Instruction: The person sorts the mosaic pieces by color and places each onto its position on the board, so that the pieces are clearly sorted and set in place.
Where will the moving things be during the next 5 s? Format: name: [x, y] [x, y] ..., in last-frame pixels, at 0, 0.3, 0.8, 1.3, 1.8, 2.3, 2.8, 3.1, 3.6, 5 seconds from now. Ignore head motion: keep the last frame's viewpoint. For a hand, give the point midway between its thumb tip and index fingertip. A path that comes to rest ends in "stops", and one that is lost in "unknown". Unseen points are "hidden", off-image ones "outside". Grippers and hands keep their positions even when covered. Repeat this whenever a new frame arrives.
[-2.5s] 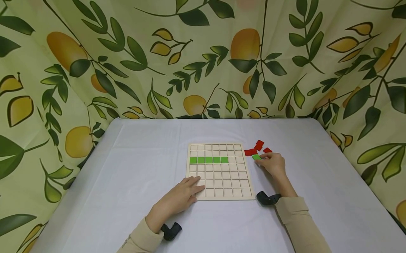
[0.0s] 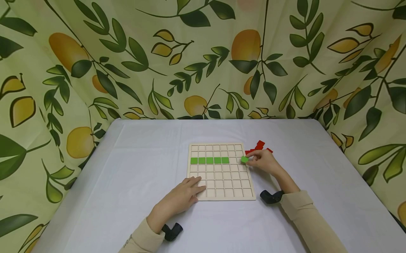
green square mosaic tile: [244, 160] [242, 159] [239, 160] [237, 160] [235, 160] stops
right hand: [249, 162] [248, 162] [243, 162] [241, 162] [239, 162] [238, 161] [238, 161] [238, 162] [240, 161] [256, 164]

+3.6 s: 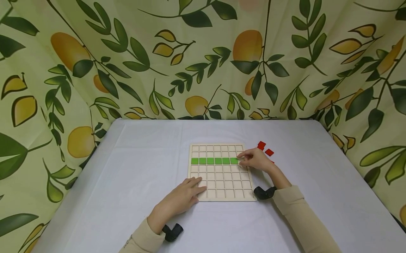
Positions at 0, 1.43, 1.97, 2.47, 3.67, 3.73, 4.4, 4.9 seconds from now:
right hand: [241, 162] [257, 165] [263, 163] [268, 163] [276, 166] [276, 166] [276, 165] [270, 164]

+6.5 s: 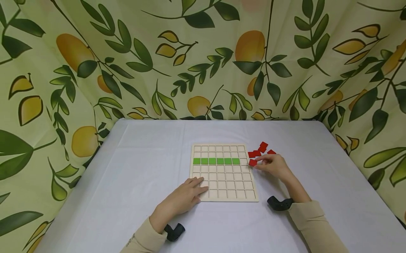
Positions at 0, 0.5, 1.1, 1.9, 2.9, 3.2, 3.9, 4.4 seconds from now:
red square mosaic tile: [252, 163] [249, 163] [244, 162] [237, 163] [228, 162] [226, 162] [220, 164] [215, 165]
right hand: [259, 164] [255, 165] [249, 164] [243, 165] [233, 165] [231, 165] [223, 166] [219, 167]

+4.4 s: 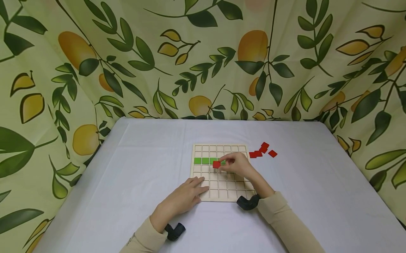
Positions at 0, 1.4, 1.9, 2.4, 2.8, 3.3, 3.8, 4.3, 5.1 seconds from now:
red square mosaic tile: [216, 164] [207, 166] [203, 168] [200, 168] stops
right hand: [220, 167] [210, 168] [206, 170] stops

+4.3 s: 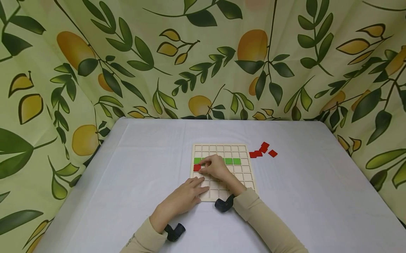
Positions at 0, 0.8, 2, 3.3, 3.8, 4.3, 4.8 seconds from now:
right hand: [200, 170] [203, 170] [219, 170] [241, 165] [247, 162] [255, 159] [262, 155]

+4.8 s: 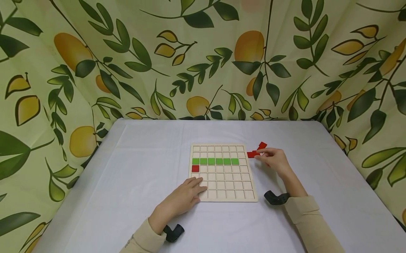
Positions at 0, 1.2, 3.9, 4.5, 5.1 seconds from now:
red square mosaic tile: hidden [271, 152] [266, 151] [261, 152] [258, 154]
right hand: [260, 155] [272, 153] [272, 153] [266, 153] [262, 155]

